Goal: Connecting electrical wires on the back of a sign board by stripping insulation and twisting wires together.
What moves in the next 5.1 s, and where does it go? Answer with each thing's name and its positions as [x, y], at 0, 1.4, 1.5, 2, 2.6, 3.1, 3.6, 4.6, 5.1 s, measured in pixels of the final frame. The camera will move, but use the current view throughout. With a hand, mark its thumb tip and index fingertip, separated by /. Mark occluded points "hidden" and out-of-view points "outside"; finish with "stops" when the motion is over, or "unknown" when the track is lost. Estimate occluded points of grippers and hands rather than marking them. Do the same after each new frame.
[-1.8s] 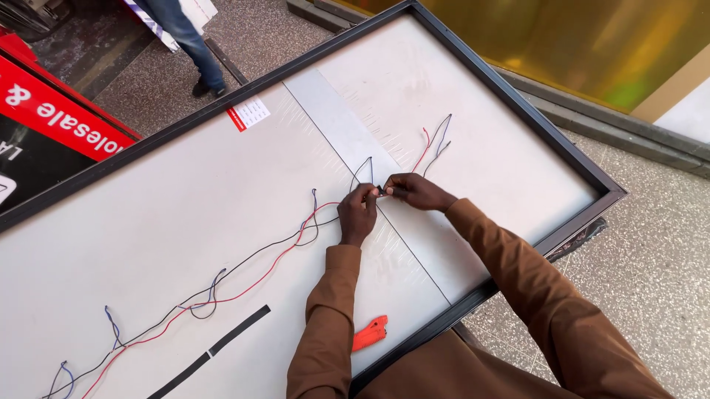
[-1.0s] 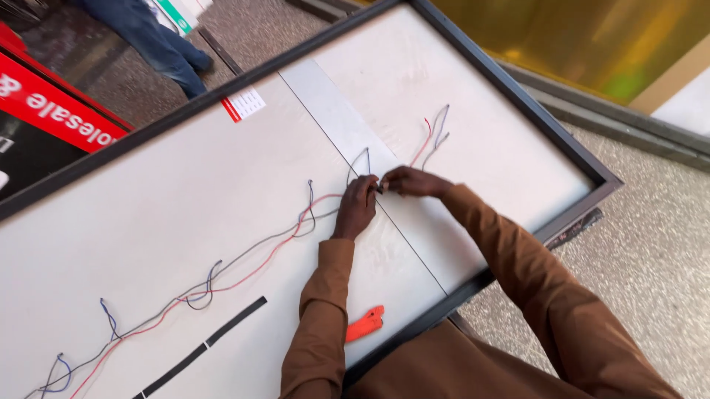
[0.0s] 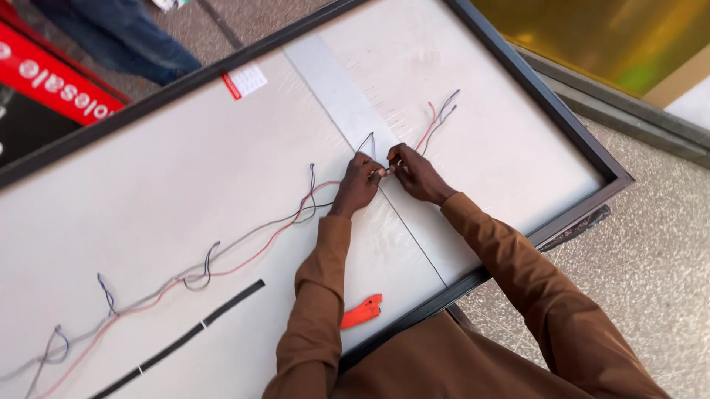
black tape strip: [387, 171] [362, 179] stops
black tape strip: [233, 303] [212, 320] [206, 326] [301, 258] [390, 215] [456, 159] [451, 148] [454, 152] [465, 138]
left hand: [382, 168]/[384, 172] [258, 285]/[259, 285] [248, 289]/[248, 291] [297, 258]/[295, 257] [372, 199]/[380, 191] [427, 133]/[424, 128] [434, 127]/[433, 110] [436, 127]/[441, 121] [444, 137]/[454, 134]
right hand: [393, 169]/[389, 157] [288, 268]/[277, 266] [288, 265]/[277, 264] [308, 239]/[290, 232] [388, 207]/[383, 210] [457, 144]/[452, 146] [441, 123]/[436, 125] [443, 126]/[438, 127] [467, 135]/[462, 142]

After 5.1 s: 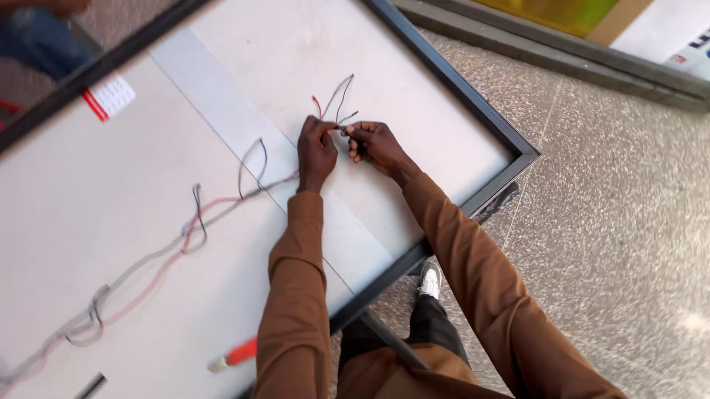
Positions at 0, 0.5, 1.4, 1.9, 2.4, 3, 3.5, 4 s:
black tape strip: [345, 131] [356, 126] [320, 111] [338, 115] [338, 105] [325, 110] [307, 114] [332, 115]
left hand: [327, 131]/[336, 126] [339, 126]/[346, 123] [325, 121]/[328, 123] [327, 116]/[337, 119] [334, 118]/[338, 112] [327, 121]/[329, 115] [333, 122]/[334, 119] [321, 104]/[328, 110]
right hand: [345, 127]/[343, 135] [362, 130]/[362, 138] [312, 102]/[318, 113] [339, 111]/[331, 107] [335, 92]/[343, 105] [317, 103]/[325, 109] [346, 101]/[329, 79] [329, 99]/[318, 92]

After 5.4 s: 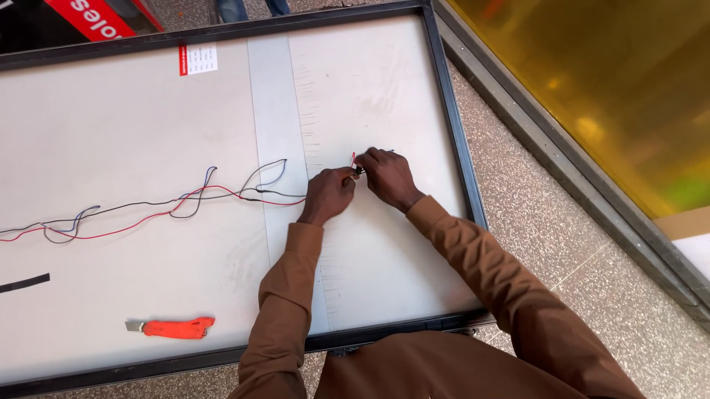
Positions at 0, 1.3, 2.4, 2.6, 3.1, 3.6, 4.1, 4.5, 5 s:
black tape strip: [358, 171] [363, 171] [370, 162] [365, 174] [371, 178] [359, 177] [360, 171] [372, 178] [358, 178]
left hand: [352, 181]/[358, 176] [354, 170]/[358, 176] [355, 182]/[356, 185] [359, 198]/[361, 189] [368, 179]/[370, 177] [352, 175]/[352, 183] [347, 190]/[351, 164] [364, 177]/[372, 172] [354, 178]/[360, 179]
right hand: [364, 164]/[360, 166] [368, 166]/[366, 157] [372, 162]/[373, 138] [369, 187]/[364, 182] [375, 180]/[366, 179] [369, 184]/[362, 183] [367, 182]/[364, 185] [371, 177]/[366, 183] [370, 181]/[366, 180]

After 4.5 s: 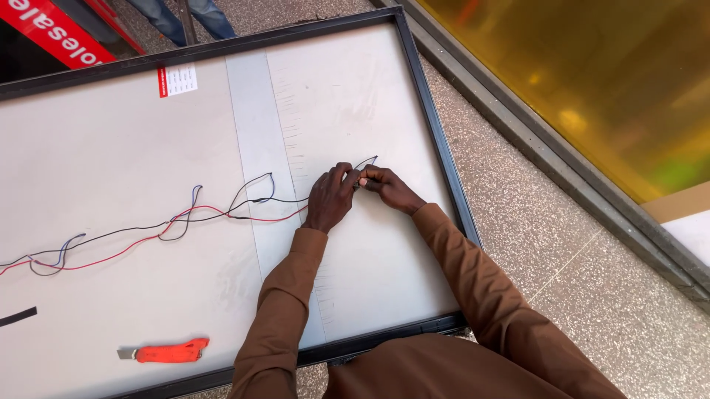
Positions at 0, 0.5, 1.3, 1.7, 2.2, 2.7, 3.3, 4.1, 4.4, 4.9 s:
black tape strip: [357, 183] [344, 184] [347, 185] [335, 192] [335, 187] [349, 199] [342, 191] [346, 197] [348, 187] [351, 201]
left hand: [350, 183]/[357, 177] [341, 184]/[346, 185] [337, 182]/[342, 168] [340, 186]/[339, 188] [338, 186]/[339, 190] [341, 196]/[347, 189] [346, 194]/[343, 201] [338, 196]/[346, 192] [343, 191]/[342, 194] [345, 193]/[349, 199]
right hand: [356, 181]/[352, 188] [356, 186]/[352, 185] [351, 185]/[346, 192] [354, 189]/[349, 191] [346, 196]/[343, 193] [357, 194]/[350, 197] [350, 197]/[349, 198] [354, 194]/[353, 190] stops

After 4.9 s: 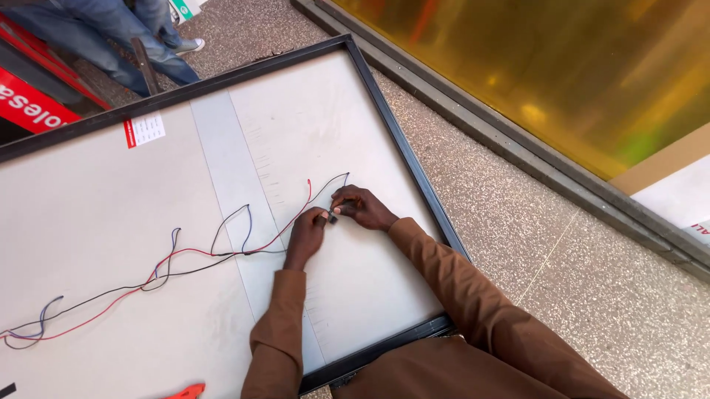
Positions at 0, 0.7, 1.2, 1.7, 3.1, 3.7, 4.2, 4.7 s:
red and black wires: [155, 274] [158, 275] [153, 279] [157, 276] [172, 263] [12, 325] stops
black tape strip: [332, 218] [324, 217] [332, 213] [330, 213] [344, 219] [326, 252] [298, 304] hidden
left hand: [325, 212]/[330, 217] [328, 220]/[321, 205] [328, 216]/[334, 215] [338, 217]/[337, 214] [346, 219]/[344, 213] [242, 297]/[197, 292] outside outside
right hand: [334, 211]/[331, 206] [331, 208]/[329, 213] [342, 216]/[331, 201] [336, 207]/[336, 206] [357, 217]/[346, 214] [299, 230]/[296, 185] outside/[200, 375] outside

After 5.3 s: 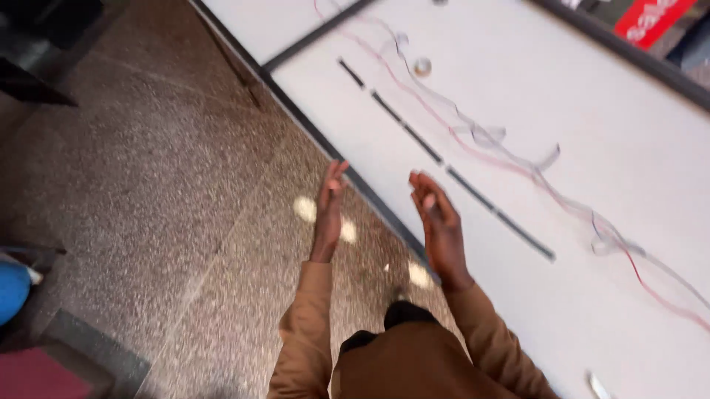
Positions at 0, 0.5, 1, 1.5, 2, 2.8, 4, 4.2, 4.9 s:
red and black wires: [605, 227] [605, 227] [605, 227] [605, 227] [605, 227] [605, 227] [605, 227] [605, 227] outside
black tape strip: [351, 73] [351, 73] [351, 73] [352, 71] [414, 155] outside outside outside outside
left hand: [333, 183]/[334, 161] [364, 90]/[363, 86] [367, 80]/[364, 82] [362, 77]/[362, 72] [367, 48]/[362, 52] outside outside outside outside
right hand: [429, 196]/[421, 176] [367, 112]/[375, 105] [371, 99]/[378, 99] [371, 97]/[376, 97] [378, 81]/[389, 67] outside outside outside outside

